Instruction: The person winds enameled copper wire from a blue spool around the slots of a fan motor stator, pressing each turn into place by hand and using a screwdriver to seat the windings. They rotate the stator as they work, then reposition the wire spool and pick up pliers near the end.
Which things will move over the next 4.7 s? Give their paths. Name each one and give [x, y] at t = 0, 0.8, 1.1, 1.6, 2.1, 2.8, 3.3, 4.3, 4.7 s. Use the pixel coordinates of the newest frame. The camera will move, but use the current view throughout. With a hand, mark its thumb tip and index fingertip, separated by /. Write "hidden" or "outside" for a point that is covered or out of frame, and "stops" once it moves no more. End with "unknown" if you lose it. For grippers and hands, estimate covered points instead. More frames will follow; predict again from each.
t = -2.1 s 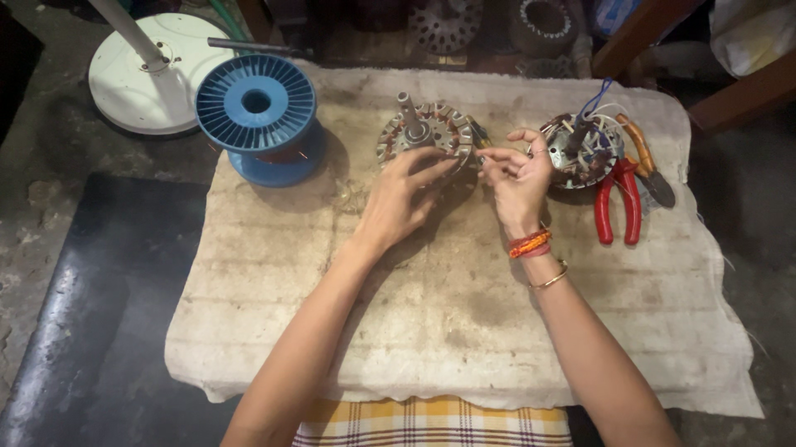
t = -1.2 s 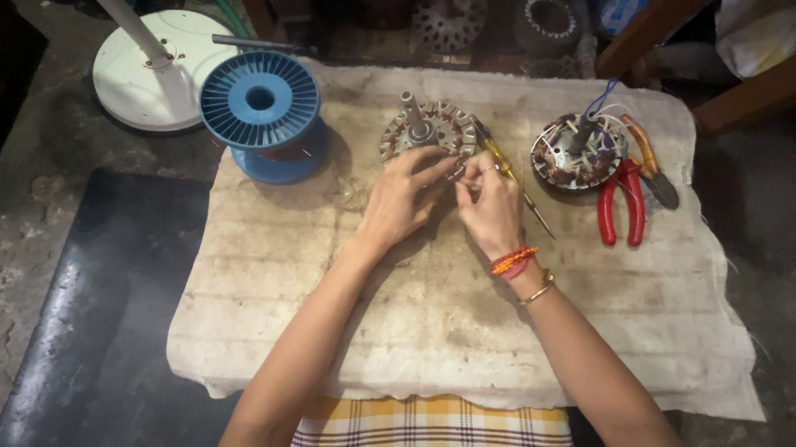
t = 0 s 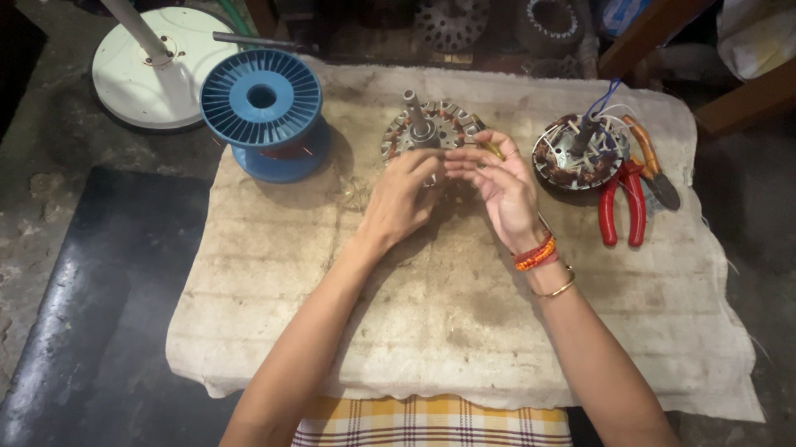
left hand: [437, 192]/[440, 173] [436, 196]/[454, 153] [435, 195]/[457, 151] [431, 194]/[457, 152] [433, 198]/[461, 153] [437, 188]/[454, 140] [436, 193]/[458, 160] [431, 198]/[460, 156] [433, 193]/[448, 154]
right hand: [484, 162]/[476, 135] [482, 155]/[490, 128] [491, 155]/[497, 128] [489, 165]/[496, 141] [465, 184]/[477, 170] [471, 171]/[498, 152] [485, 156]/[511, 143] [472, 173]/[489, 161] [456, 185]/[463, 168]

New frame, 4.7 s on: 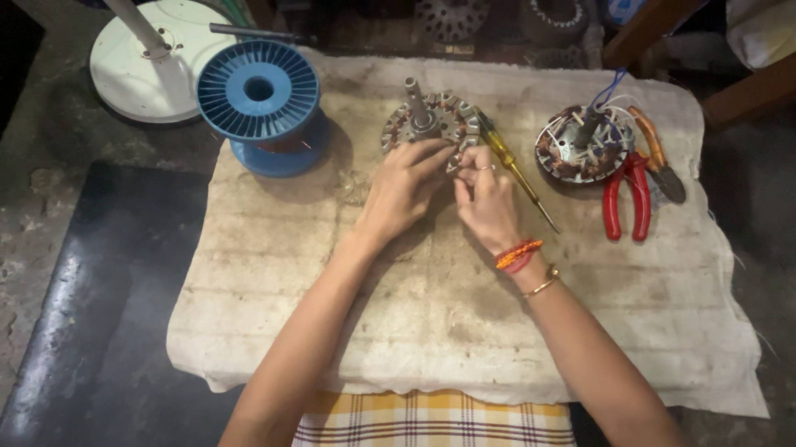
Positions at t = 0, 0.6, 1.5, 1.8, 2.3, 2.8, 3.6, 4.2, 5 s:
left hand: [434, 187]/[449, 148] [435, 185]/[454, 145] [436, 184]/[458, 152] [438, 187]/[463, 148] [434, 186]/[466, 143] [440, 183]/[467, 142] [434, 186]/[465, 146] [441, 184]/[468, 145] [446, 180]/[454, 140]
right hand: [458, 179]/[465, 162] [473, 165]/[485, 149] [491, 146]/[513, 139] [488, 151]/[513, 146] [489, 149]/[516, 143] [489, 149]/[511, 146] [470, 171]/[488, 145] [466, 177]/[478, 149] [463, 155]/[475, 150]

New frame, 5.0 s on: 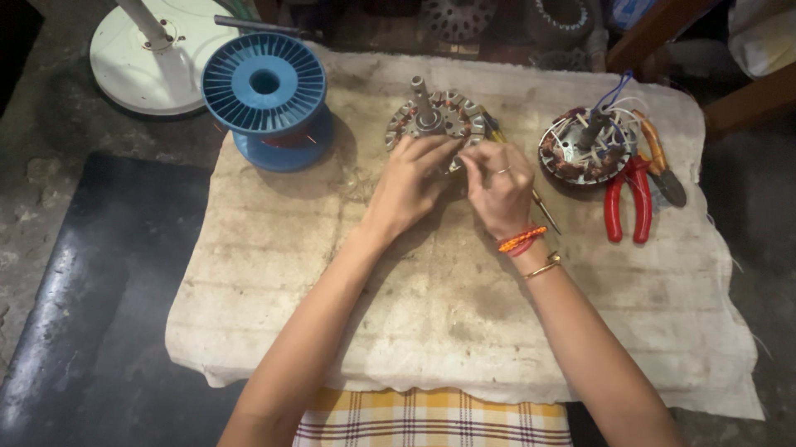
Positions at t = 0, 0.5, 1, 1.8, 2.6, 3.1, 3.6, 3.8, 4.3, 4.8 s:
yellow-handled screwdriver: [502, 143] [502, 143] [539, 124] [606, 91] [582, 125] [604, 127] [645, 103] [516, 110] [493, 118] [493, 118]
left hand: [448, 179]/[457, 139] [446, 180]/[454, 142] [445, 177]/[461, 146] [452, 181]/[461, 143] [447, 181]/[462, 142] [449, 183]/[462, 143] [436, 177]/[465, 151] [436, 182]/[464, 147] [418, 148]/[387, 99] [434, 174]/[395, 111]
right hand: [465, 154]/[477, 150] [473, 145]/[505, 130] [497, 137]/[512, 118] [534, 131]/[535, 110] [504, 145]/[509, 134] [538, 134]/[545, 126] [560, 130]/[567, 121] [525, 159]/[531, 154] [478, 157]/[482, 128] [486, 149]/[496, 120]

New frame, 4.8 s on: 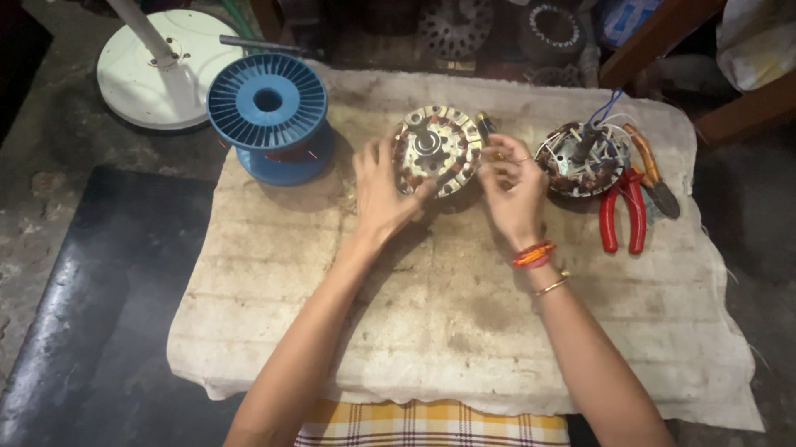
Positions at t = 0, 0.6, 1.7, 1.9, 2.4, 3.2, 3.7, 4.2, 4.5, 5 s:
blue spool of copper wire: [272, 118] [272, 118] [272, 118] [272, 118] [272, 118] [273, 118] [274, 118] [273, 110] [283, 113] [293, 117]
yellow-handled screwdriver: [488, 129] [520, 108] [521, 152] [576, 127] [496, 160] [500, 169] stops
left hand: [433, 185]/[394, 125] [445, 194]/[403, 123] [455, 192]/[465, 159] [452, 192]/[468, 160] [449, 198]/[465, 167] [312, 146]/[267, 142] [297, 139]/[310, 134] [302, 123]/[307, 123] [334, 138]/[315, 135] [360, 146]/[364, 141]
right hand: [484, 162]/[493, 134] [530, 167]/[534, 135] [490, 170]/[481, 160] [517, 151]/[509, 143] [509, 176]/[519, 152] [468, 175]/[478, 141] [464, 177]/[475, 142] [463, 176]/[470, 144] [456, 177]/[457, 156] [419, 209]/[412, 187]

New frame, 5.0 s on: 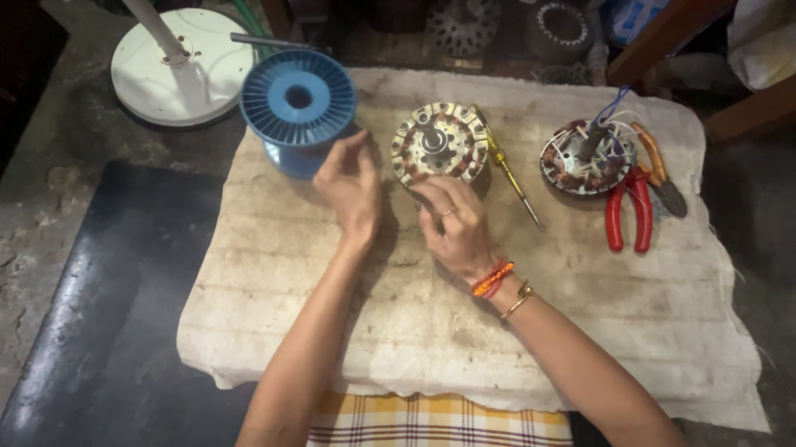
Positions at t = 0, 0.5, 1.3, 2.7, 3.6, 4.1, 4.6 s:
blue spool of copper wire: [301, 114] [323, 123] [327, 122] [338, 117] [329, 116] [345, 121] [355, 126]
left hand: [366, 144]/[370, 138] [362, 149]/[370, 129] [373, 166]/[365, 131] [349, 136]/[340, 107] [331, 138]/[290, 90] [308, 121]/[295, 99] [284, 122]/[280, 93]
right hand: [425, 206]/[418, 184] [394, 166]/[390, 130] [367, 143]/[361, 117] [383, 108]/[380, 106] [370, 130]/[367, 118] [343, 138]/[373, 91] [345, 157]/[360, 123]

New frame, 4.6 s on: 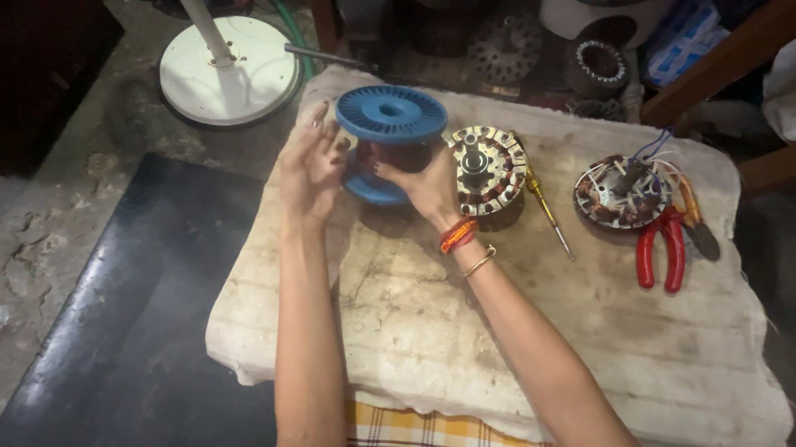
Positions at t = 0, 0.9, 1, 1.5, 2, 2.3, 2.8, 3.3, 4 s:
blue spool of copper wire: [389, 140] [384, 157] [383, 156] [382, 149] [382, 145] [378, 145] [376, 145] [377, 150] [376, 152]
left hand: [323, 130]/[321, 102] [326, 136]/[331, 162] [321, 133]/[331, 152] [334, 145]/[335, 148] [327, 140]/[342, 156] [338, 145]/[350, 170] [330, 130]/[346, 156] [335, 143]/[342, 134] [393, 187]/[329, 117]
right hand: [376, 169]/[393, 138] [367, 198]/[393, 156] [366, 195]/[395, 154] [365, 186]/[402, 148] [365, 180]/[392, 153] [358, 171]/[389, 143] [403, 156]/[400, 154] [388, 171]/[395, 161] [420, 177]/[414, 170]

